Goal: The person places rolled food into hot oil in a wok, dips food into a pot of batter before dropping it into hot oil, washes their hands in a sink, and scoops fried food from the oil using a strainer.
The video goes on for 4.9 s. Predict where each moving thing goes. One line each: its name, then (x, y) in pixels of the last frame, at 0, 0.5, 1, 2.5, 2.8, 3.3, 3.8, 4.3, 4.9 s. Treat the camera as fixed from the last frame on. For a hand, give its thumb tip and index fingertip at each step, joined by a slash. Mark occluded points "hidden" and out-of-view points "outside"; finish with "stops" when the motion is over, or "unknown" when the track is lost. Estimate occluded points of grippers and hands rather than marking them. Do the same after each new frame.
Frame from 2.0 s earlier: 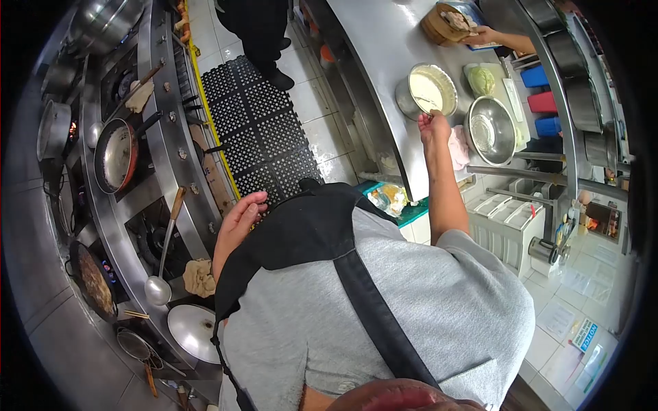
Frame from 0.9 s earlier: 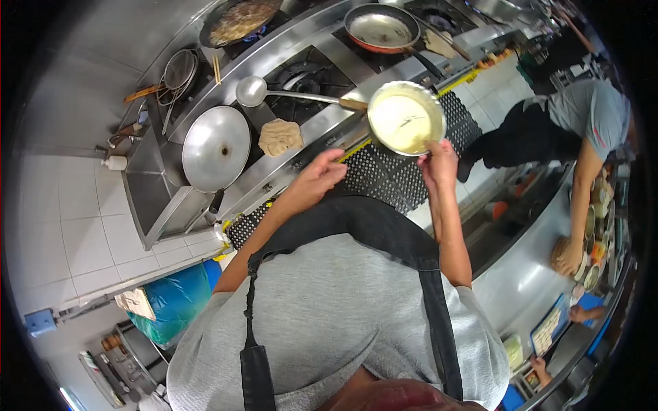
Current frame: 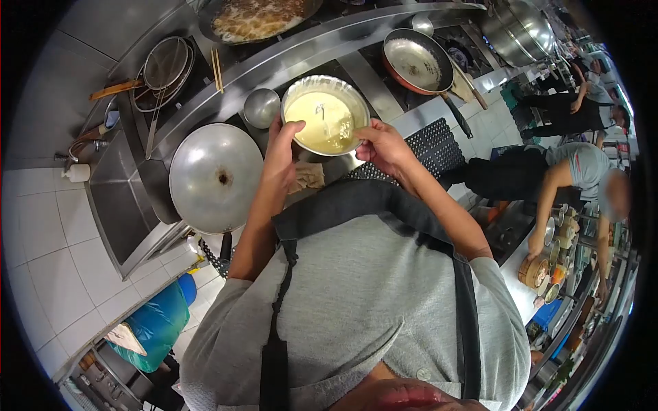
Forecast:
steel pot of batter: (325, 116) (255, 140) (284, 161) (321, 82) (335, 87) (340, 94) (358, 57) (381, 9) outside
batter-coated food strip: (321, 111) (321, 111) (321, 111) hidden hidden hidden hidden (383, 17) outside
left hand: (297, 121)/(292, 111) (231, 157)/(221, 142) (251, 165)/(267, 154) (299, 89)/(293, 74) (312, 92)/(303, 78) (316, 105)/(310, 94) (336, 59)/(327, 54) (360, 1)/(361, 12) outside/(372, 1)
right hand: (356, 128)/(360, 130) (290, 147)/(301, 156) (396, 197)/(391, 199) (324, 95)/(326, 95) (331, 101)/(331, 94) (343, 105)/(335, 101) (363, 69)/(357, 67) outside outside

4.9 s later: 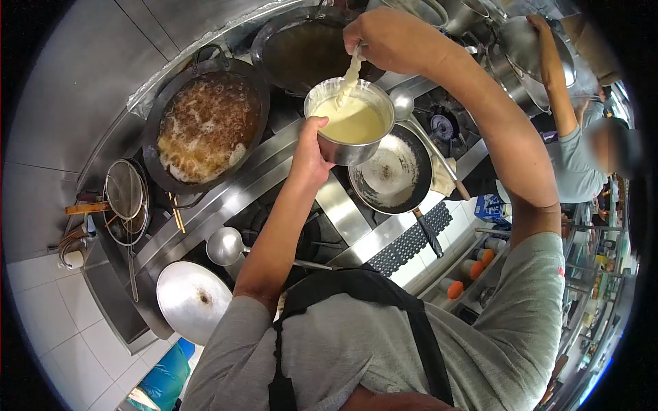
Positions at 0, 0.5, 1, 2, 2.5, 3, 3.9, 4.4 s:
steel pot of batter: (350, 120) (349, 113) (340, 126) (324, 152) (345, 128) (316, 225) (335, 228) (335, 228)
batter-coated food strip: (350, 78) (336, 15) (332, 18) (326, 22) (334, 82) hidden hidden hidden
right hand: (364, 48)/(358, 45) outside unknown

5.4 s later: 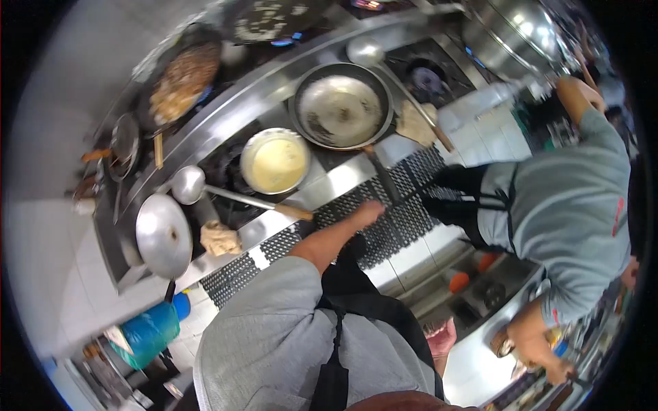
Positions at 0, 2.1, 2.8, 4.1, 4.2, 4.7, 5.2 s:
chrome faucet handle: hidden hidden (61, 233) (80, 202) (81, 201) (89, 197) (83, 199)
left hand: (379, 213)/(379, 213) (160, 348)/(167, 346) (103, 257)/(107, 256) (92, 199)/(92, 195) (91, 198)/(93, 195) (92, 199)/(95, 195) (84, 214)/(91, 207)
right hand: (453, 317)/(443, 327) (106, 290)/(112, 297) (91, 259)/(96, 272) (89, 212)/(90, 212) (90, 210)/(91, 210) (91, 205)/(92, 207) (91, 211)/(91, 210)

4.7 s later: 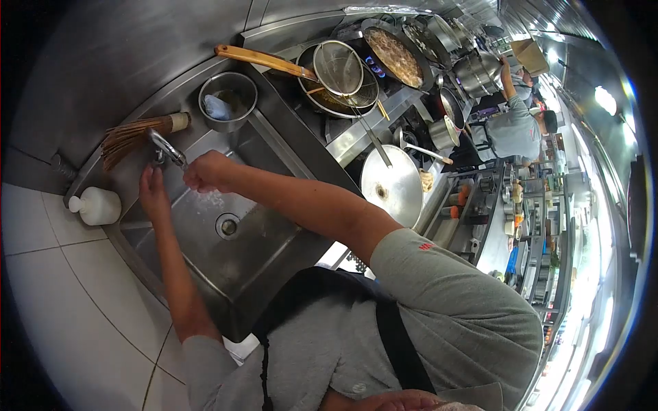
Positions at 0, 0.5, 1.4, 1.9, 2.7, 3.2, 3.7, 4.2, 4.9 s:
chrome faucet handle: (157, 159) (158, 154) (174, 163) (190, 172) (190, 172) hidden hidden hidden hidden
left hand: (158, 169)/(153, 163) (177, 190)/(181, 178) (199, 184)/(177, 160) (290, 253)/(277, 244) (350, 312)/(339, 316) (366, 276)/(357, 276) unknown
right hand: (186, 173)/(189, 177) (179, 191)/(177, 189) (317, 233)/(309, 232) (459, 252)/(458, 261) (397, 324)/(399, 321) (442, 259)/(440, 262) (432, 201)/(430, 203) (434, 167)/(431, 163) (436, 166)/(435, 163)

